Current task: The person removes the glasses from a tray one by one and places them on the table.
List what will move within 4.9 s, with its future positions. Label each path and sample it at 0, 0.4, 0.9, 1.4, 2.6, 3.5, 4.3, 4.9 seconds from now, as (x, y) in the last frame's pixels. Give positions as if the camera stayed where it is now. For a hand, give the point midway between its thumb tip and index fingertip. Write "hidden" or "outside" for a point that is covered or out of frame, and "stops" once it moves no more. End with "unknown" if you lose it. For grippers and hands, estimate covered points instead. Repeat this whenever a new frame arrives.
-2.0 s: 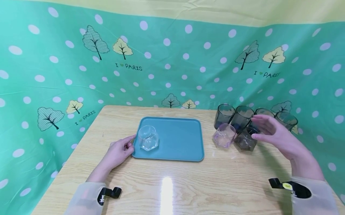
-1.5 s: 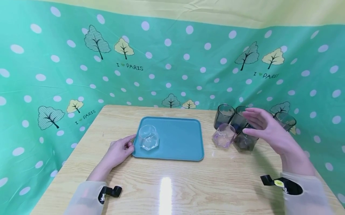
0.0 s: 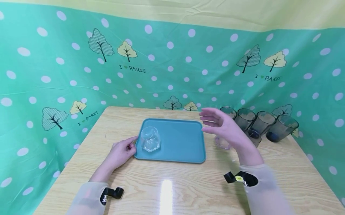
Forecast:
right hand: (201, 119) (189, 120) (174, 121) (162, 121) (152, 129) (149, 134) (148, 135) (147, 136)

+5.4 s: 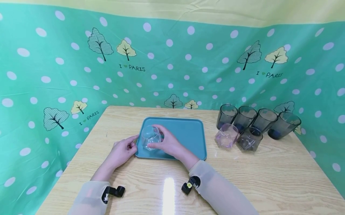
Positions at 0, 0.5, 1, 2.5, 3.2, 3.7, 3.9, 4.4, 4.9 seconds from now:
clear faceted glass: (151, 138) (152, 138) (152, 138) (157, 132) (167, 129) (179, 127) (186, 125) (205, 121) (224, 119)
right hand: (147, 135) (147, 136) (147, 136) (153, 129) (163, 127) (176, 124) (184, 123) (205, 118) (224, 116)

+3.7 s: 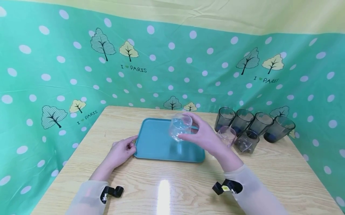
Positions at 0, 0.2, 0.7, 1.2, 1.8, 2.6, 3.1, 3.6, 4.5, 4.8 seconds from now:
clear faceted glass: (181, 128) (187, 126) (207, 123) (224, 121) (240, 121) (262, 121) (272, 124) (280, 129) (278, 139) (274, 143)
right hand: (177, 125) (185, 124) (206, 120) (224, 118) (241, 117) (265, 118) (275, 121) (283, 125) (282, 136) (277, 139)

